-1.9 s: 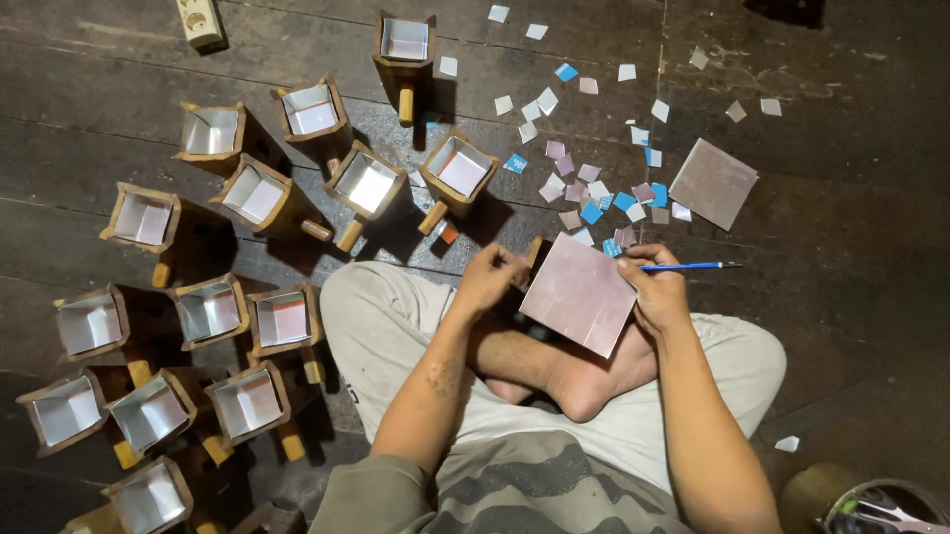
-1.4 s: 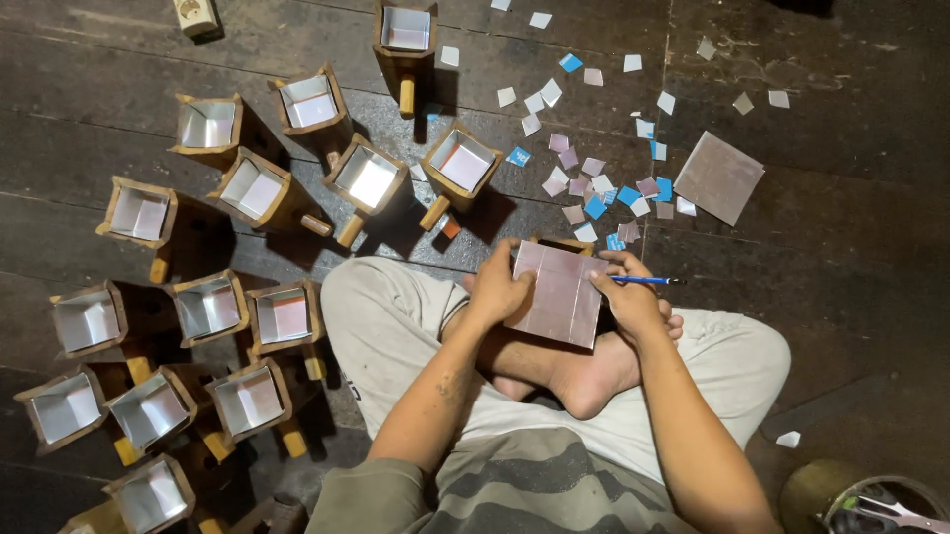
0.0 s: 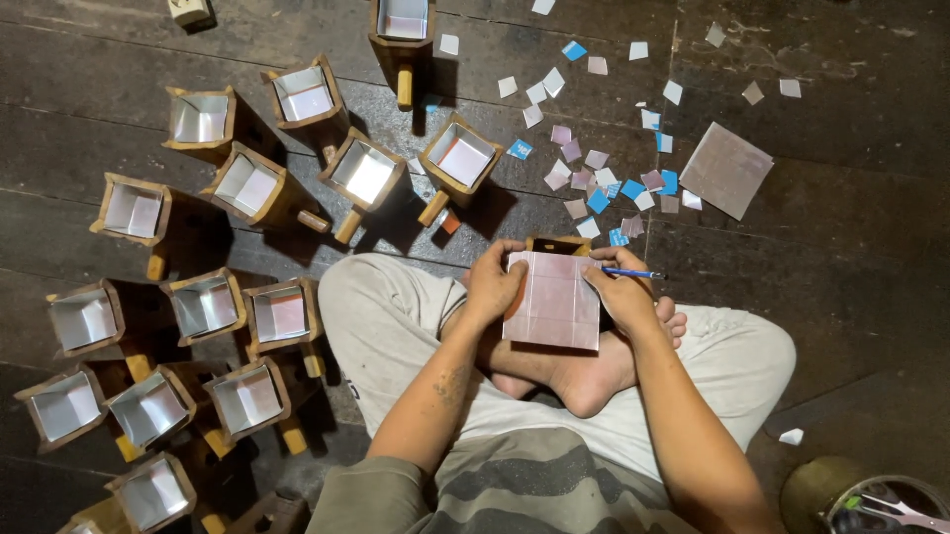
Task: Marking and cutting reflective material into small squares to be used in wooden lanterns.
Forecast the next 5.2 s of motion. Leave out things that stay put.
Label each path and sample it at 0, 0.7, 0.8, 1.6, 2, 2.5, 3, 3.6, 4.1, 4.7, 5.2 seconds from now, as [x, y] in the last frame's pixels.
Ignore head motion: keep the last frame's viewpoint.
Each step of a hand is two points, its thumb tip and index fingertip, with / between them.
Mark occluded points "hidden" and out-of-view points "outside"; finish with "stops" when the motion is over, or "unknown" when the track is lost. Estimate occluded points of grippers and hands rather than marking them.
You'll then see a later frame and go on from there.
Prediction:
blue pen: [632, 273] [629, 269] [628, 269] [630, 268] [629, 267] [625, 268] [624, 270] [652, 272] [664, 263] [583, 270] [579, 266]
unlined wooden lantern: [558, 248] [555, 246] [556, 246] [556, 244] [556, 243] [552, 243] [554, 242] [553, 242] [556, 244] [539, 244] [538, 244]
right hand: [581, 269]/[589, 253] [579, 270]/[586, 255] [579, 271]/[586, 256] [580, 267]/[587, 254] [578, 265]/[585, 251] [575, 267]/[582, 255] [577, 265]/[583, 254] [636, 237]/[635, 231] [630, 225]/[648, 215] [540, 262]/[551, 260] [540, 261]/[547, 259]

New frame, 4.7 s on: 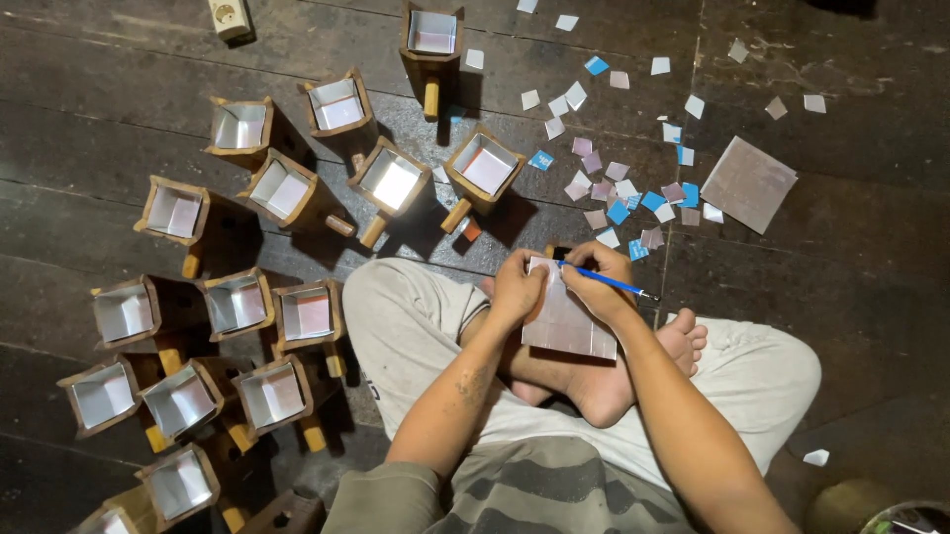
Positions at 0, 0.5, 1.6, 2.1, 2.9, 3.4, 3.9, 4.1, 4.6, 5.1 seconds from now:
pinkish reflective square sheet: [568, 311] [569, 310] [572, 307] [572, 305] [571, 306] [570, 305] [570, 307] [574, 309] [599, 296] [607, 297]
blue pen: [604, 279] [601, 274] [647, 284] [658, 291] [656, 283] [661, 285] [656, 283] [682, 300] [725, 376] [751, 358]
unlined wooden lantern: [561, 254] [560, 253] [576, 253] [578, 253] [578, 254] [578, 254] [577, 255] [578, 253] [562, 270] [545, 289]
left hand: [544, 268]/[543, 261] [543, 268]/[543, 260] [544, 266]/[544, 258] [544, 265]/[543, 258] [544, 266]/[544, 259] [543, 267]/[543, 259] [542, 267]/[542, 260] [545, 268]/[544, 261] [551, 263]/[548, 255] [560, 261]/[558, 240]
right hand: [562, 270]/[573, 269] [561, 269]/[568, 267] [597, 267]/[604, 266] [616, 274]/[619, 273] [612, 273]/[617, 275] [613, 272]/[614, 272] [612, 274]/[618, 275] [638, 265]/[641, 258] [642, 331]/[652, 313] [668, 313]/[667, 310]

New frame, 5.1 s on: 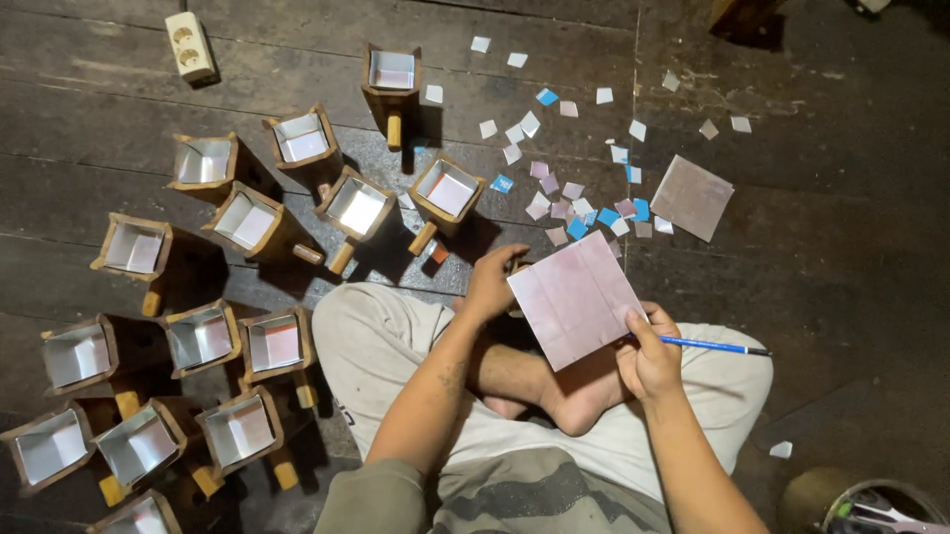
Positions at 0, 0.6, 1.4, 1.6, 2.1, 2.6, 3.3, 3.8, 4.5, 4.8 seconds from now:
pinkish reflective square sheet: [576, 300] [567, 304] [550, 301] [550, 308] [552, 306] [553, 303] [555, 304] [554, 303] [552, 310] [553, 311]
blue pen: [710, 346] [686, 285] [642, 277] [641, 272] [640, 275] [638, 271] [643, 272] [669, 274] [580, 271] [580, 270]
unlined wooden lantern: [518, 297] [530, 252] [547, 247] [550, 254] [553, 252] [553, 252] [554, 252] [553, 251] [544, 249] [543, 249]
left hand: [530, 269]/[527, 249] [521, 274]/[505, 270] [522, 278]/[513, 253] [517, 270]/[515, 257] [519, 271]/[517, 257] [521, 270]/[517, 268] stops
right hand: [632, 311]/[632, 308] [631, 265]/[617, 279] [581, 268]/[583, 263] [584, 276]/[584, 269] [586, 274]/[586, 266] [587, 273]/[586, 266] [587, 272]/[584, 265] [646, 248]/[630, 247] [538, 270]/[549, 266] [537, 268]/[547, 266]

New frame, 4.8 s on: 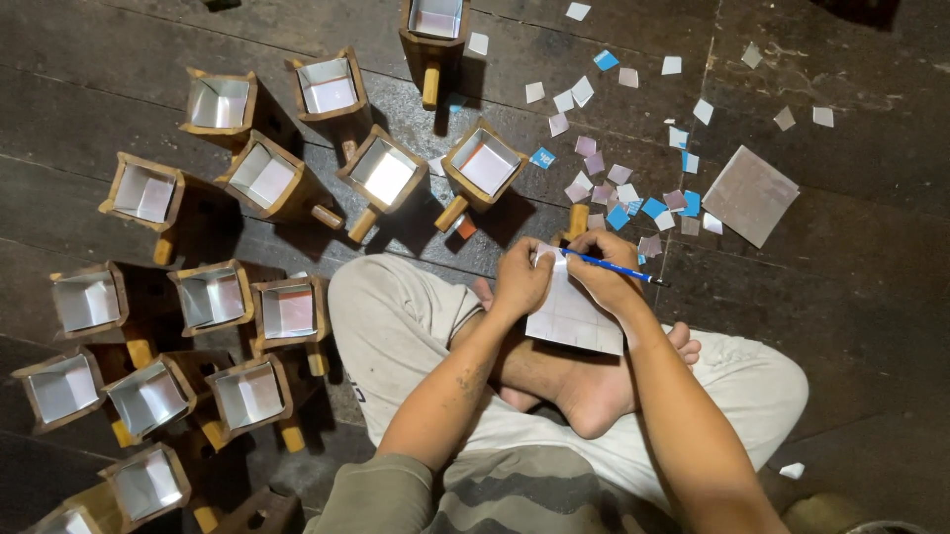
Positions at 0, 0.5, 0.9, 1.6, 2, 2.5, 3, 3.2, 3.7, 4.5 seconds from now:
pinkish reflective square sheet: [574, 306] [575, 306] [575, 305] [580, 301] [579, 302] [580, 304] [577, 294] [574, 293] [571, 274] [528, 240]
blue pen: [612, 267] [614, 263] [622, 269] [667, 288] [669, 286] [705, 296] [669, 313] [669, 312] [648, 314] [620, 315]
unlined wooden lantern: [573, 237] [572, 238] [573, 239] [588, 246] [588, 247] [590, 248] [583, 227] stops
left hand: [548, 255]/[545, 251] [549, 255]/[545, 252] [549, 257]/[546, 252] [552, 258]/[548, 255] [553, 259]/[549, 256] [552, 258]/[548, 255] [539, 244]/[545, 246] [535, 243]/[542, 244] [517, 230]/[522, 234] [466, 212]/[471, 214]
right hand: [565, 259]/[576, 257] [567, 257]/[577, 257] [583, 254]/[590, 253] [623, 274]/[628, 273] [625, 272]/[631, 274] [652, 262]/[662, 256] [639, 299]/[632, 287] [640, 298]/[636, 286] [636, 316]/[624, 300] [629, 323]/[626, 281]

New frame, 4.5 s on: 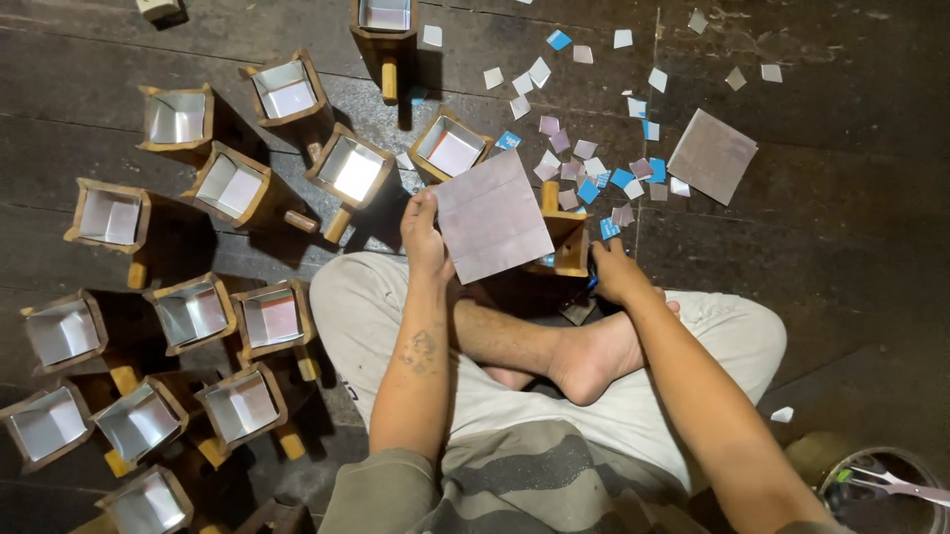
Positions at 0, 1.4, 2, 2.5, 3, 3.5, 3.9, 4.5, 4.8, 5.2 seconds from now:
pinkish reflective square sheet: [491, 215] [522, 237] [534, 248] [539, 254] [536, 254] [538, 257] [531, 249] [534, 226] [537, 209] [533, 189]
blue pen: [592, 282] [591, 266] [588, 273] [588, 273] [588, 273] [588, 273] [588, 273] [620, 222] [636, 196] [642, 202]
left hand: [427, 193]/[432, 195] [464, 200]/[471, 195] [479, 207]/[486, 203] [490, 209]/[498, 206] [489, 210]/[497, 206] [492, 212]/[501, 208] [481, 207]/[490, 203] [469, 205]/[474, 198] [471, 204]/[472, 199] [475, 210]/[468, 206]
right hand: [601, 287]/[594, 248] [602, 272]/[599, 252] [569, 237]/[579, 233] [588, 249]/[587, 240] [582, 253]/[587, 236] [579, 255]/[584, 237] [606, 258]/[602, 230] [599, 266]/[599, 241] [623, 247]/[625, 224] [592, 277]/[600, 256]

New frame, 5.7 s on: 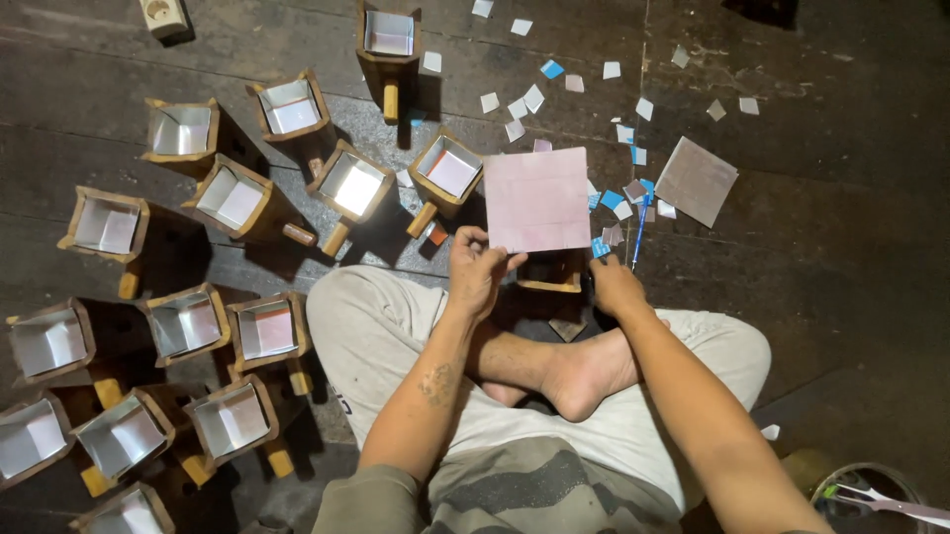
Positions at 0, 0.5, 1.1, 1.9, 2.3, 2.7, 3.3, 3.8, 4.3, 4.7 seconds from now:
pinkish reflective square sheet: [537, 200] [539, 204] [575, 210] [604, 227] [647, 248] [630, 220] [636, 223] [650, 219] stops
black-handled scissors: [594, 294] [608, 280] [583, 406] [579, 347] [595, 338] [609, 340] [614, 341] stops
left hand: [503, 248]/[483, 237] [521, 274]/[475, 223] [543, 285]/[501, 216] [568, 299]/[520, 225] [585, 304]/[562, 242] [589, 300]/[534, 214] [599, 301]/[550, 211] [612, 305]/[559, 206] stops
right hand: [603, 289]/[597, 272] [599, 261]/[604, 249] [618, 391]/[597, 386] [572, 387]/[578, 318] [588, 380]/[579, 318] [587, 365]/[586, 329] [596, 365]/[586, 331] stops

